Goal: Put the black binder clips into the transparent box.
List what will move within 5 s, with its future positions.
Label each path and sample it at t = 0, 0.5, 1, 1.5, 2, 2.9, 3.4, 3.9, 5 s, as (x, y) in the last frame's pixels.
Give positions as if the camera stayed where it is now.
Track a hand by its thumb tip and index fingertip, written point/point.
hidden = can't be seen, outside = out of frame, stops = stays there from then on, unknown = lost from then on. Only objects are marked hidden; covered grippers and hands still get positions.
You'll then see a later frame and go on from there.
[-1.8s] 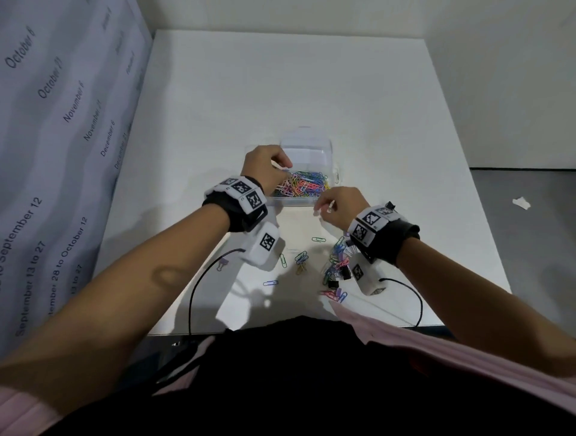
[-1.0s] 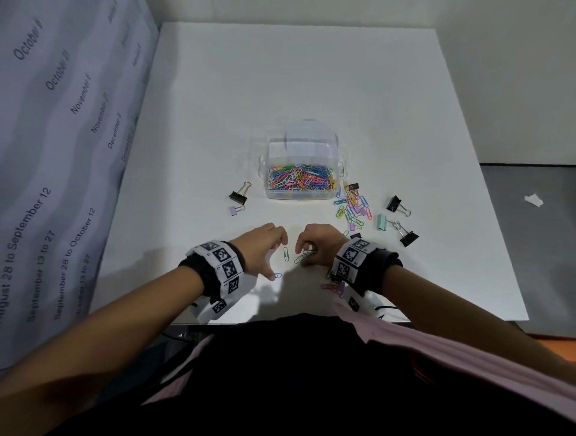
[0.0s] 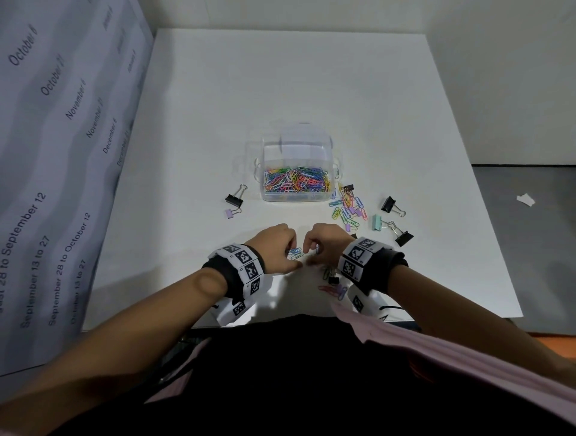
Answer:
bunch of colored paper clips: (294, 253) (291, 245) (291, 244) (291, 242) (288, 240) hidden hidden hidden hidden
bunch of colored paper clips: (314, 249) (321, 241) (315, 247) (313, 237) (318, 172) hidden hidden hidden hidden
left hand: (300, 263)/(291, 248) (291, 246)/(288, 242) (290, 244)/(286, 240) (289, 242)/(286, 241) (286, 240)/(285, 238) (279, 174)/(284, 162) (287, 277)/(298, 261) (292, 270)/(294, 266) (312, 253)/(314, 250)
right hand: (309, 260)/(305, 248) (314, 253)/(314, 235) (319, 251)/(314, 244) (320, 238)/(317, 241) (314, 175)/(314, 169) (309, 245)/(304, 244) (320, 176)/(317, 178) (337, 219)/(330, 211) (338, 237)/(337, 237)

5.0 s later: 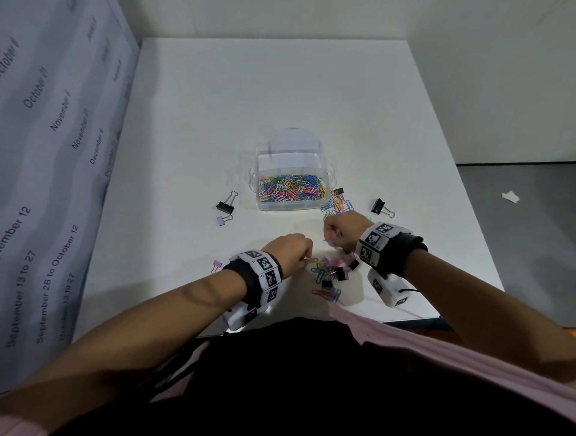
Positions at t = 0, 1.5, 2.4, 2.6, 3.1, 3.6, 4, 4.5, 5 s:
small black binder clip: hidden hidden (345, 253) (345, 253) (345, 256) (359, 245) (370, 248) (373, 247) (376, 246)
small black binder clip: (340, 274) (340, 274) (340, 274) (340, 274) (340, 274) (340, 274) (340, 274) (363, 276) (364, 257)
purple binder clip: hidden hidden hidden hidden hidden (318, 262) (308, 258) (275, 231) (269, 232)
yellow paper clip: (311, 260) (299, 250) hidden hidden hidden hidden hidden hidden hidden
left hand: (305, 257)/(306, 254) (291, 252)/(293, 248) (284, 198)/(285, 197) (279, 186)/(278, 180) (306, 244)/(311, 238) (320, 267)/(317, 257) (304, 261)/(307, 252) (272, 235)/(275, 230) (315, 291)/(319, 279)
right hand: (330, 240)/(329, 240) (332, 268)/(327, 257) (319, 189)/(318, 187) (313, 193)/(312, 187) (334, 275)/(331, 258) (353, 252)/(364, 245) (359, 252)/(368, 240) (350, 256)/(352, 249) (354, 261)/(354, 250)

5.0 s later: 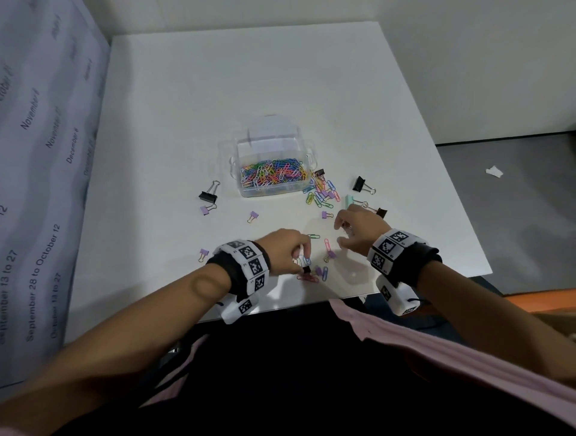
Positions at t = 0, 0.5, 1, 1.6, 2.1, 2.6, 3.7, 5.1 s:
small black binder clip: (306, 269) (304, 257) (261, 229) (253, 223) stops
purple binder clip: (330, 255) (328, 255) (345, 240) hidden hidden hidden hidden hidden
bunch of pink and blue paper clips: hidden hidden (305, 271) (305, 271) (305, 271) (303, 265) (294, 238) (294, 232)
left hand: (302, 270)/(306, 258) (309, 265)/(303, 254) (270, 231)/(259, 226) (251, 219)/(249, 224) (282, 266)/(285, 240) (300, 275)/(300, 243) (288, 254)/(294, 231) (296, 247)/(298, 215)
right hand: (339, 238)/(338, 227) (329, 250)/(327, 248) (343, 243)/(342, 237) (320, 258)/(325, 256) (338, 256)/(337, 236) (314, 271)/(310, 236) (301, 243)/(301, 239) (324, 221)/(320, 203)

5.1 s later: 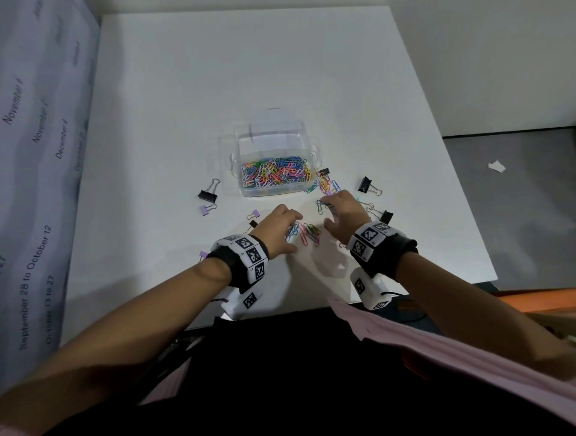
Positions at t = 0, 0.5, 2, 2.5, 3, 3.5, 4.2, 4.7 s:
bunch of pink and blue paper clips: (296, 233) (296, 233) (298, 237) (298, 239) (282, 232) (266, 172) hidden hidden
bunch of colored paper clips: (312, 232) (312, 232) (313, 235) (314, 233) (307, 168) hidden hidden hidden
left hand: (299, 250)/(301, 216) (298, 251)/(301, 219) (296, 258)/(301, 217) (293, 239)/(295, 234) (272, 231)/(280, 233) (257, 173)/(267, 173) (278, 187)/(289, 173) (284, 203)/(293, 178)
right hand: (328, 223)/(324, 204) (336, 230)/(330, 220) (315, 249)/(312, 222) (315, 234)/(312, 233) (313, 165)/(301, 168) (328, 194)/(321, 190) (326, 196)/(321, 172) (323, 213)/(312, 201)

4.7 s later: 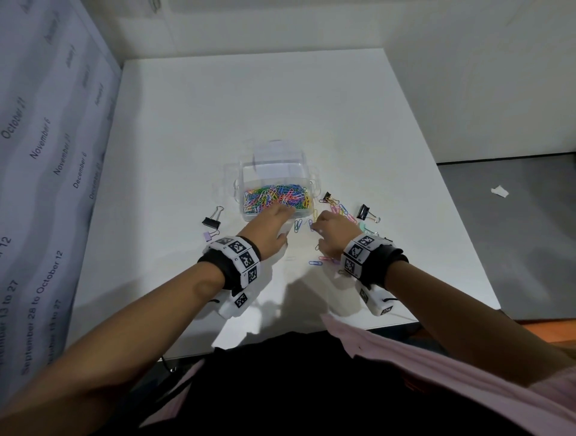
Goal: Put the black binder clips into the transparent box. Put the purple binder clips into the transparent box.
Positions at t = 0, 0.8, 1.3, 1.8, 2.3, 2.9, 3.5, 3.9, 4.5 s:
transparent plastic box: (276, 191) (258, 191) (265, 183) stops
bunch of blue paper clips: (298, 225) (298, 225) (292, 240) (296, 248) (299, 256) (299, 261) (297, 267) (294, 256) (254, 186)
left hand: (284, 231)/(293, 207) (263, 214)/(268, 209) (297, 256)/(303, 221) (294, 282)/(296, 231) (296, 270)/(301, 242) (299, 270)/(301, 222) (295, 267)/(297, 260) (288, 257)/(290, 257) (257, 187)/(263, 187)
right hand: (322, 240)/(312, 228) (322, 217)/(308, 203) (328, 242)/(313, 237) (332, 236)/(307, 224) (331, 251)/(322, 233) (326, 260)/(308, 251) (314, 268)/(310, 265) (312, 267)/(309, 261) (306, 251)/(305, 247)

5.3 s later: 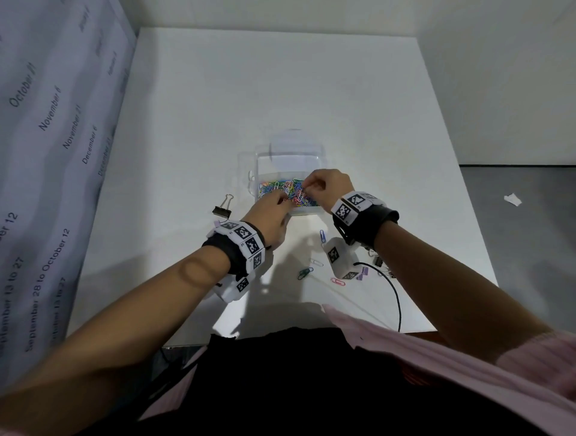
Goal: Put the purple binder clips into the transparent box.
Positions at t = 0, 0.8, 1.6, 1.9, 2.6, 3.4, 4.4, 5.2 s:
green paper clips: (304, 272) (304, 272) (310, 267) (316, 263) hidden hidden hidden hidden
blue paper clip: (322, 236) (322, 236) (322, 236) (322, 236) (327, 248) (346, 247) hidden hidden
pink paper clip: (337, 281) (337, 281) (337, 281) (337, 281) (337, 281) (337, 281) (302, 201) hidden
left hand: (284, 220)/(286, 216) (307, 252)/(307, 233) (306, 265)/(306, 266) (312, 262)/(317, 256) (303, 241)/(306, 235) (331, 265)/(333, 256) (297, 203)/(300, 200) (276, 219)/(283, 202)
right hand: (313, 189)/(303, 189) (325, 250)/(323, 230) (342, 244)/(332, 244) (331, 235)/(321, 231) (329, 254)/(324, 247) (355, 246)/(343, 247) (343, 215)/(357, 209) (337, 194)/(334, 189)

